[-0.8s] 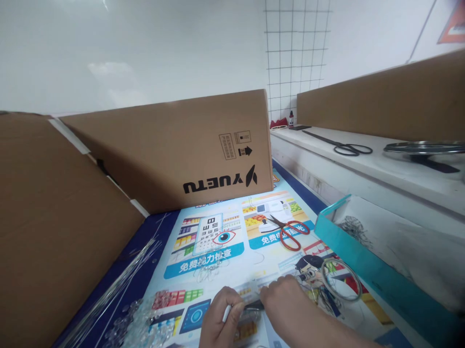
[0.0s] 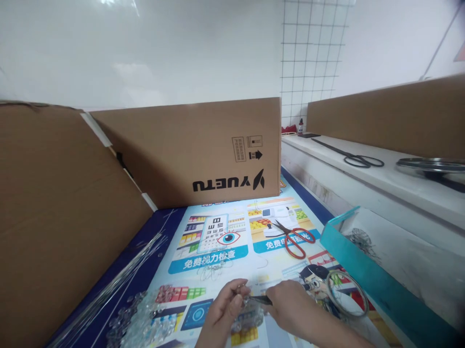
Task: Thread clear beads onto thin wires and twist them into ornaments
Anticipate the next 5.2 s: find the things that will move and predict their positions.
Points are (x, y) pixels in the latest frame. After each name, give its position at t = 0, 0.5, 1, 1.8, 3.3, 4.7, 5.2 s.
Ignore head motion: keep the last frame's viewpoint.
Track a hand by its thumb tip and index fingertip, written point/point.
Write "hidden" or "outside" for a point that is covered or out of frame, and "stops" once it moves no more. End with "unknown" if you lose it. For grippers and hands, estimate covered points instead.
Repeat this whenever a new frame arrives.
needle-nose pliers with yellow handles: (267, 301) (270, 291) (272, 291) (270, 299) (269, 282) (267, 311) (275, 279)
clear bead and wire ornament: (248, 309) (249, 302) (248, 300) (242, 294) (251, 302) (247, 299) (250, 305)
left hand: (241, 294)/(245, 283) (242, 294)/(246, 290) (243, 294)/(245, 294) (235, 283)/(235, 286) (245, 324)/(249, 327) (249, 327)/(258, 322) (235, 304)/(235, 306)
right hand: (266, 305)/(273, 307) (266, 294)/(274, 300) (266, 294)/(273, 301) (272, 310)/(275, 299) (277, 284)/(275, 281) (267, 326)/(269, 326) (263, 289)/(266, 290)

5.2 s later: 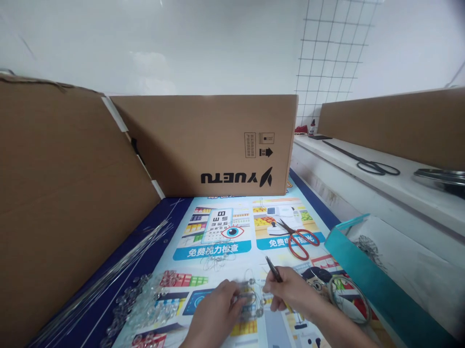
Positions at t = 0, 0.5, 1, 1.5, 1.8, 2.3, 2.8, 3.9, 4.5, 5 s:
left hand: (237, 297)/(237, 298) (238, 298)/(239, 302) (244, 292)/(240, 299) (247, 296)/(245, 300) (244, 289)/(242, 292) (242, 288)/(244, 288) (243, 287)/(243, 289) (249, 302)/(249, 287) (245, 302)/(246, 284) (247, 299)/(248, 284)

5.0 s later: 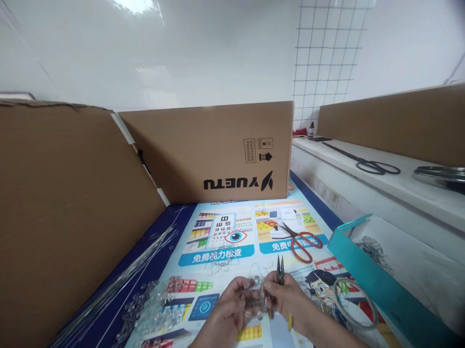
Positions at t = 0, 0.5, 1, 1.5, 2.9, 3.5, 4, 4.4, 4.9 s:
needle-nose pliers with yellow handles: (281, 278) (281, 278) (280, 280) (276, 285) (275, 288) (275, 285) stops
clear bead and wire ornament: (254, 298) (254, 299) (253, 303) (253, 314) (256, 321) (253, 317) (247, 314) (250, 321) (250, 324)
left hand: (249, 302)/(251, 288) (253, 301)/(252, 289) (247, 283)/(252, 288) (251, 291)/(252, 296) (257, 299)/(252, 305) (249, 286)/(246, 299) (244, 281)/(242, 296) (256, 296)/(255, 302) (257, 298)/(251, 308)
right hand: (267, 283)/(270, 289) (267, 284)/(270, 289) (265, 287)/(268, 292) (259, 295)/(264, 303) (258, 300)/(262, 305) (259, 294)/(263, 299) (261, 292)/(265, 297) (261, 295)/(265, 300) (261, 290)/(262, 291)

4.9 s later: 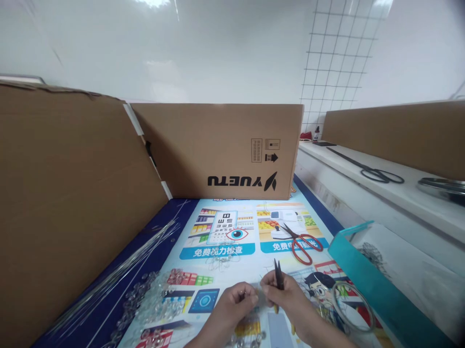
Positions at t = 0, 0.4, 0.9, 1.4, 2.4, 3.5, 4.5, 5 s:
needle-nose pliers with yellow handles: (280, 281) (277, 288) (274, 295) (279, 284) (275, 297) (278, 291) (280, 287) (284, 275)
clear bead and wire ornament: (251, 320) (254, 325) (254, 315) (254, 306) (252, 317) (254, 323) (260, 320) (255, 320)
left hand: (258, 295)/(252, 304) (260, 297)/(256, 305) (252, 287)/(247, 296) (245, 278)/(244, 289) (253, 287)/(249, 299) (257, 290)/(253, 304) (257, 296)/(256, 304) (253, 290)/(251, 299)
right hand: (263, 288)/(264, 289) (261, 292)/(261, 295) (264, 309)/(262, 313) (267, 293)/(267, 296) (267, 306)/(267, 310) (258, 292)/(259, 297) (261, 288)/(263, 294) (273, 268)/(271, 278)

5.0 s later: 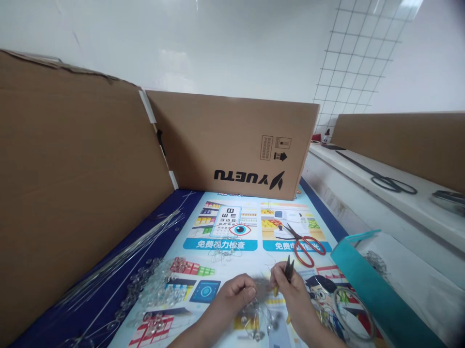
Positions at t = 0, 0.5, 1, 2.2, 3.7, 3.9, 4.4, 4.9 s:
needle-nose pliers with yellow handles: (288, 276) (286, 273) (273, 300) (269, 299) (270, 304) (270, 305) (279, 287) (278, 287)
clear bead and wire ornament: (256, 316) (254, 311) (250, 308) (253, 307) (253, 314) (253, 315) (250, 295) (252, 298)
left hand: (256, 287)/(253, 296) (253, 284)/(251, 291) (250, 276)/(248, 288) (252, 285)/(251, 295) (254, 291)/(251, 303) (254, 290)/(251, 302) (246, 270)/(244, 282) (248, 271)/(245, 282)
right hand: (277, 267)/(274, 277) (283, 268)/(276, 275) (266, 306)/(276, 305) (267, 306)/(275, 301) (265, 312)/(276, 309) (265, 314)/(276, 310) (271, 292)/(277, 296) (269, 297)/(270, 299)

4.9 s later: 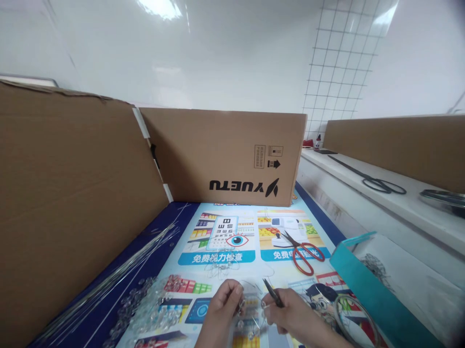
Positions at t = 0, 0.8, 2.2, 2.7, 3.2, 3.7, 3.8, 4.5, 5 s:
needle-nose pliers with yellow handles: (277, 300) (278, 298) (276, 302) (280, 299) (272, 311) stops
clear bead and wire ornament: (250, 313) (254, 317) (258, 325) (256, 318) (252, 321) (253, 323) (253, 323) (254, 322) (255, 319)
left hand: (244, 284)/(242, 297) (247, 286)/(244, 299) (255, 301)/(253, 313) (249, 293)/(248, 305) (250, 295)/(251, 306) (251, 299)/(253, 312) (251, 299)/(253, 312) (250, 301)/(254, 311) (248, 299)/(250, 312)
right hand: (268, 311)/(269, 313) (267, 313)/(268, 308) (267, 316)/(269, 314) (269, 303)/(275, 310) (280, 317)/(278, 314) (279, 319)/(276, 317) (279, 320)/(276, 318) (276, 319)/(277, 318) (275, 318)/(277, 320)

